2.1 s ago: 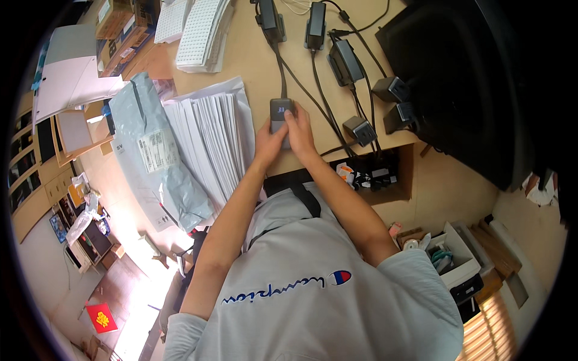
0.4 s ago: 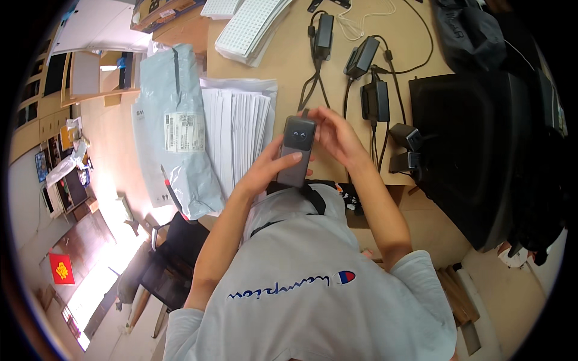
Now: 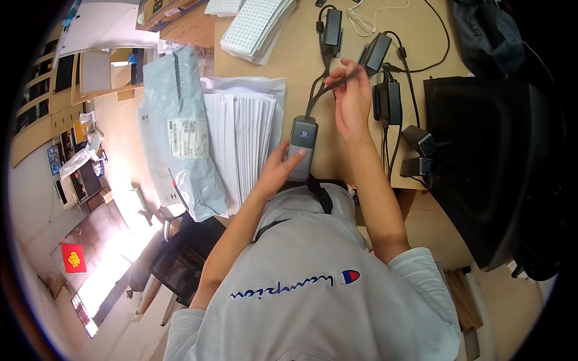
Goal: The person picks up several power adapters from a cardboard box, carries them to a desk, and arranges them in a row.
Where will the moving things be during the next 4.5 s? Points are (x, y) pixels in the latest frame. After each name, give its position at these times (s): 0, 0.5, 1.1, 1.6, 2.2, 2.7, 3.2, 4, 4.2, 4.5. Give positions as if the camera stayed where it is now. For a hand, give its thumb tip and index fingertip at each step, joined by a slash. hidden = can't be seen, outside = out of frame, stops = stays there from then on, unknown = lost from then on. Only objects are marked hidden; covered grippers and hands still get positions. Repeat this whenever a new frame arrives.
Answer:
left hand: (303, 153)/(295, 140) (298, 147)/(285, 131) (307, 162)/(281, 132) (310, 137)/(291, 104) (314, 62)/(322, 35) (308, 63)/(326, 36) (303, 56)/(325, 36) (310, 71)/(313, 45) (291, 102)/(295, 100) (283, 124)/(299, 128)
right hand: (351, 67)/(340, 64) (312, 94)/(311, 95) (309, 55)/(305, 52) (322, 64)/(310, 67) (318, 63)/(306, 63) (321, 63)/(307, 70) (320, 64)/(309, 70) (326, 71)/(321, 73) (327, 113)/(318, 110) (312, 122)/(299, 116)

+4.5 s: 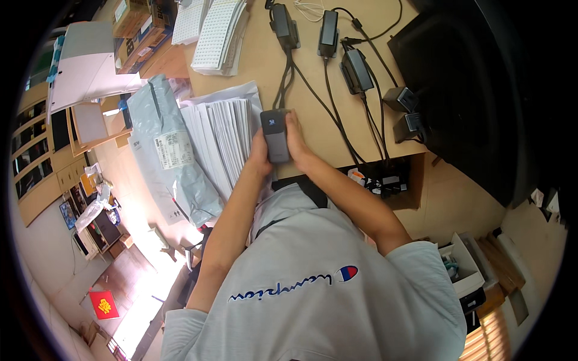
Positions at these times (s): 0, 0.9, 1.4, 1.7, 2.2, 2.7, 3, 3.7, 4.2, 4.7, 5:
gray power bank with display: (275, 136) (264, 142) stops
gray power bank with display: (407, 127) (407, 127) (411, 132) (362, 148) (318, 137) (319, 145) (314, 131) (318, 135) (313, 136) (294, 143) (295, 140)
left hand: (266, 123)/(283, 123) (264, 167)/(283, 172) (338, 134)/(343, 133) (349, 167)/(340, 128) (325, 156)/(307, 135) (317, 148)/(322, 138) (324, 148)/(307, 132) (327, 155)/(304, 152) (296, 156)/(288, 146) (261, 115)/(257, 104) (268, 111)/(267, 99)
right hand: (291, 113)/(280, 113) (355, 137)/(369, 124) (400, 134)/(422, 128) (362, 143)/(376, 136) (318, 135)/(323, 126) (329, 124)/(317, 122) (319, 127)/(320, 112) (334, 128)/(345, 115) (310, 133)/(319, 109) (291, 136)/(297, 115) (288, 103)/(289, 102)

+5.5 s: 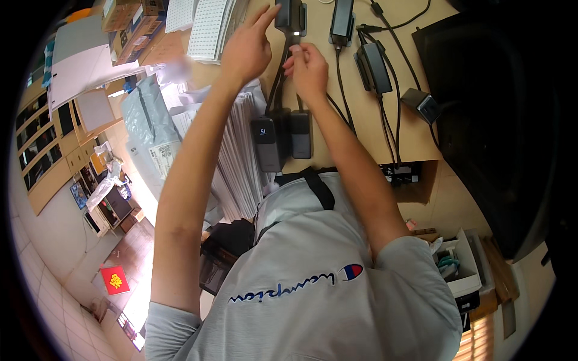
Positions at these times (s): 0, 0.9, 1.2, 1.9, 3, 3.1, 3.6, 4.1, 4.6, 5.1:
gray power bank with display: (421, 105) (421, 105) (421, 105) (421, 105) (421, 105) (421, 105) (421, 105) (421, 105) (414, 113) (300, 124)
left hand: (261, 37)/(277, 10) (259, 42)/(283, 12) (277, 50)/(282, 13) (261, 44)/(284, 11) (265, 47)/(283, 10) (266, 46)/(283, 10) (263, 48)/(283, 12) (258, 45)/(277, 10) (268, 44)/(281, 10) (273, 47)/(286, 11)
right hand: (295, 49)/(290, 54) (285, 42)/(279, 46) (285, 43)/(279, 46) (285, 44)/(279, 46) (284, 43)/(278, 45) (284, 42)/(278, 45) (286, 40)/(281, 45) (378, 106)/(391, 99) (405, 126)/(427, 111) (300, 124)/(319, 111)

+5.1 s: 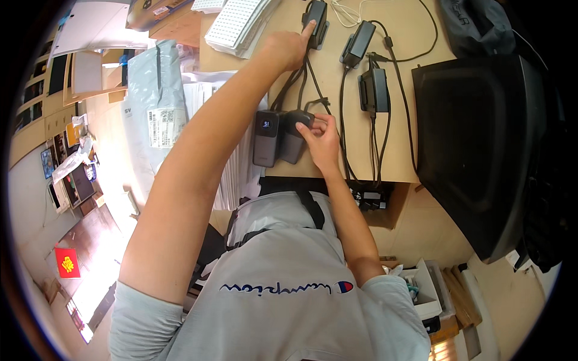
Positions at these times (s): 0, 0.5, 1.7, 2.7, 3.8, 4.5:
gray power bank with display: (296, 129) (295, 134) (293, 139) (292, 144) (285, 148) (278, 109)
left hand: (291, 52)/(313, 23) (295, 57)/(313, 23) (290, 43)/(313, 24) (294, 33)/(313, 26) (291, 33)/(313, 26) (299, 15)/(305, 2)
right hand: (297, 128)/(315, 120) (294, 131)/(307, 126) (321, 61)/(316, 63) (305, 48)/(301, 50) (307, 47)/(305, 49) (316, 266)/(312, 268)

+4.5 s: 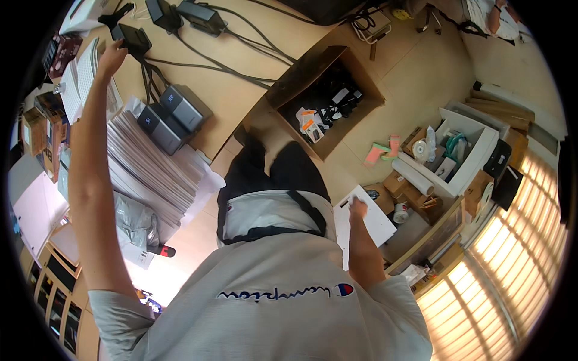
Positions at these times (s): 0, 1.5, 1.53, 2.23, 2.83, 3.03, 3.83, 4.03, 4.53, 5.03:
bunch of black power banks: hidden hidden hidden (329, 89) (327, 103) (326, 105) (322, 107) (326, 109) stops
left hand: (126, 44)/(124, 34) (305, 109)/(302, 116) (306, 110)/(303, 115) (314, 129)/(306, 119) (308, 123)/(299, 116) (307, 125)/(299, 118) (303, 123)/(297, 117) (304, 123)/(298, 116) (306, 123)/(300, 114) (307, 123)/(303, 114)
right hand: (350, 195)/(349, 201) (313, 116)/(313, 118) (313, 121)/(312, 123) (321, 91)/(336, 92) (336, 96)/(337, 102) (336, 99)/(334, 104) (329, 98)/(324, 102) (330, 100)/(324, 104) (336, 93)/(337, 97) (336, 97)/(331, 102)

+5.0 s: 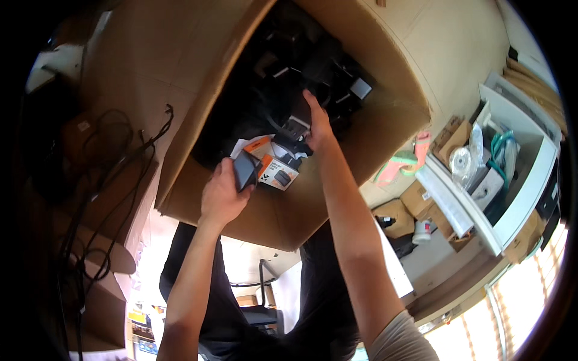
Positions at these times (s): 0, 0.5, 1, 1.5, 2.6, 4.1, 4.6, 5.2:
dark power bank with loop cable: (245, 170) (236, 195) (217, 232) (203, 344) hidden hidden hidden hidden
bunch of black power banks: (294, 117) (295, 136) (289, 176) (302, 335) hidden hidden hidden hidden
left hand: (247, 186)/(232, 167) (245, 208)/(226, 196) (228, 237)/(211, 225) (218, 359)/(200, 340) unknown
right hand: (307, 94)/(302, 102) (309, 115)/(302, 123) (307, 159)/(300, 158) (319, 328)/(317, 273) unknown

